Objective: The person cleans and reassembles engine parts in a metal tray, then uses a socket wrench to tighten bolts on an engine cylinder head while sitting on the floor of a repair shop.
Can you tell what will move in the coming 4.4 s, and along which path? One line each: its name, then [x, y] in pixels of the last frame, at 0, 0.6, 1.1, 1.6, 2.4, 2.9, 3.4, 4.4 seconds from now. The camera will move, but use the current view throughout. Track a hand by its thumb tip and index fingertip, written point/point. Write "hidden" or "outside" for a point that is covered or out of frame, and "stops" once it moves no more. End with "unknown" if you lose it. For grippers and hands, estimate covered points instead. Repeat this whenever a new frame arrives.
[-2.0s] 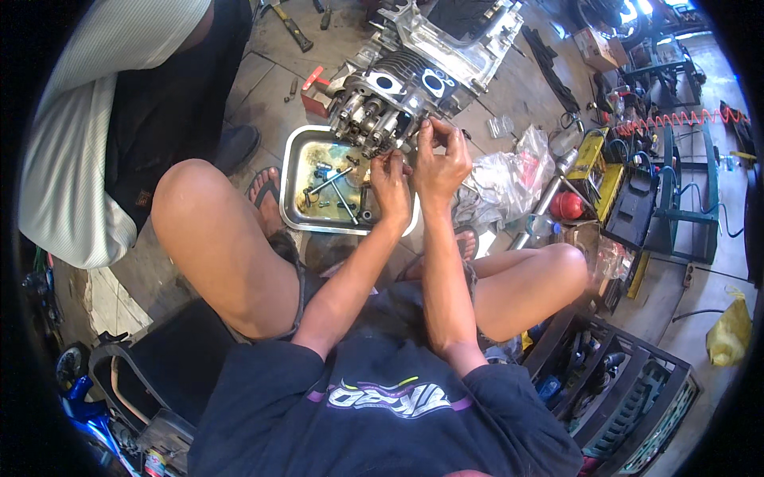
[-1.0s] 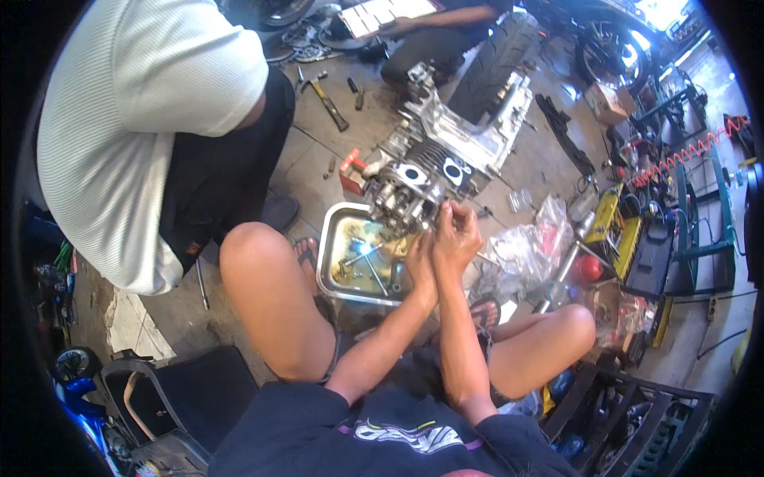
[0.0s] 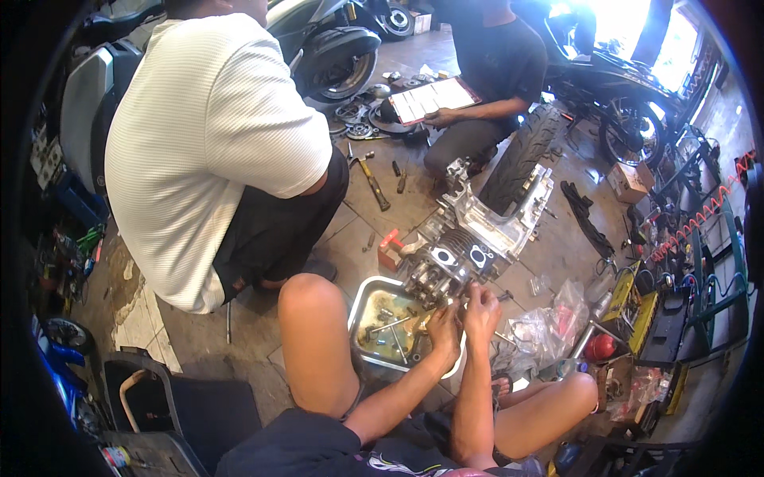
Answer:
left hand: [454, 302]/[456, 305] [448, 300]/[450, 303] [434, 310]/[429, 309] [430, 320]/[425, 318] [395, 336]/[388, 333] [396, 335]/[389, 332] [397, 334]/[390, 331] [433, 310]/[427, 307]
right hand: [475, 286]/[475, 290] [456, 297]/[460, 294] stops

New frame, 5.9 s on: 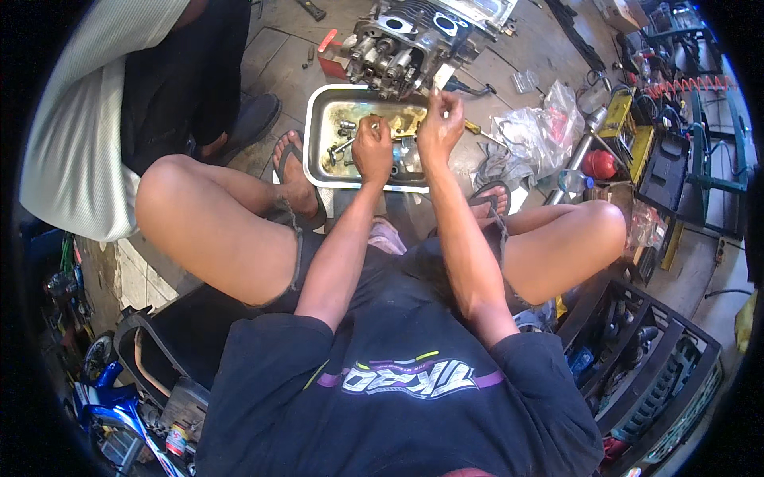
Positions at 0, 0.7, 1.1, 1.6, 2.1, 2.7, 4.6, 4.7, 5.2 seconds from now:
three-way T-shaped metal socket wrench: [347, 145] [347, 145] [390, 132] [411, 130] [417, 120] [408, 93] [416, 107] [412, 111] [445, 55]
left hand: [387, 123]/[378, 124] [385, 144]/[382, 152] [407, 145]/[408, 142] [409, 129]/[412, 115] [409, 130]/[417, 129] [400, 118]/[409, 118] [396, 127]/[390, 133] [391, 128]/[389, 134] [412, 97]/[415, 107]
right hand: [431, 92]/[435, 97] [393, 126]/[402, 123] [394, 139]/[399, 137] [443, 139]/[446, 135] [462, 126]/[468, 126] [463, 99]/[462, 90] [445, 115]/[446, 104] [423, 153]/[422, 139] [486, 117]/[505, 106]

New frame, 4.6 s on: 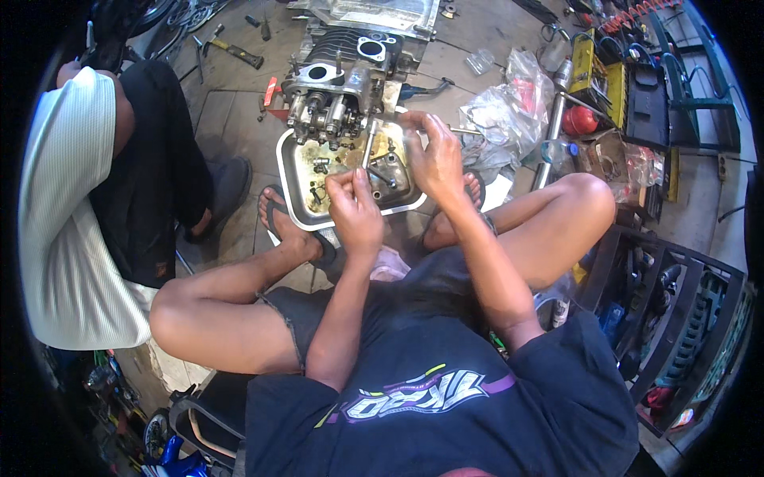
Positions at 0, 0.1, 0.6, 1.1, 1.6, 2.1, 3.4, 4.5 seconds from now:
three-way T-shaped metal socket wrench: [365, 161] [362, 169] [381, 136] [370, 128] [377, 132] [377, 179] [398, 201] [396, 201]
left hand: [360, 171]/[357, 177] [354, 176]/[355, 181] [363, 141]/[370, 150] [357, 135]/[357, 153] [372, 137]/[361, 137] [367, 186]/[363, 186] [394, 210]/[387, 212] [393, 210]/[386, 210]
right hand: [405, 140]/[403, 128] [395, 184]/[391, 169] [441, 143]/[457, 123] [396, 87]/[410, 53] [400, 175]/[405, 151] [416, 164]/[398, 136] [407, 97]/[388, 90] [403, 96]/[384, 86]

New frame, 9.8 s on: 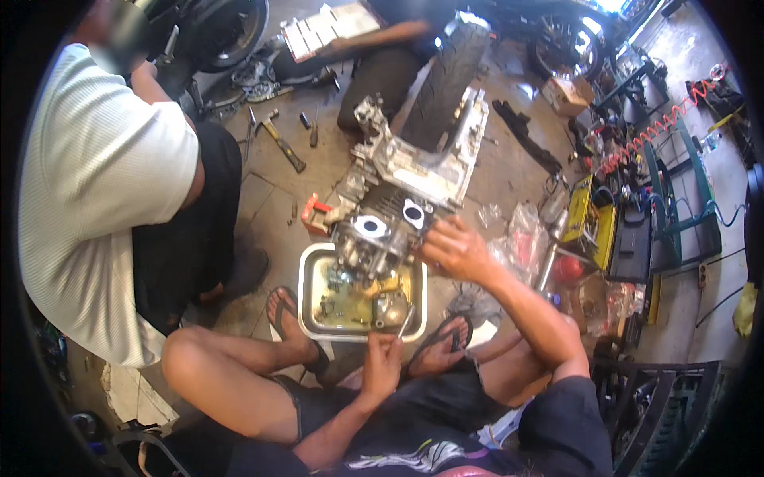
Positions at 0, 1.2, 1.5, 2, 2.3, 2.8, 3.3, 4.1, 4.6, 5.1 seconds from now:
three-way T-shaped metal socket wrench: [400, 334] [401, 333] [402, 333] [402, 334] [401, 333] [401, 335] [400, 333] [397, 323] [410, 285] [404, 281]
left hand: [398, 341]/[391, 340] [400, 343]/[391, 342] [400, 343]/[392, 342] [400, 344]/[391, 343] [398, 343]/[392, 344] [399, 343]/[392, 343] [398, 343]/[390, 342] [392, 328]/[393, 328] [397, 290]/[399, 299] [391, 281]/[392, 290]
right hand: [424, 253]/[429, 250] [424, 255]/[419, 243] [424, 255]/[418, 243] [424, 259]/[419, 246] [422, 258]/[422, 248] [420, 255]/[424, 248] [418, 272]/[418, 266] [432, 317]/[432, 304] [471, 296]/[473, 281] [460, 302]/[460, 289]

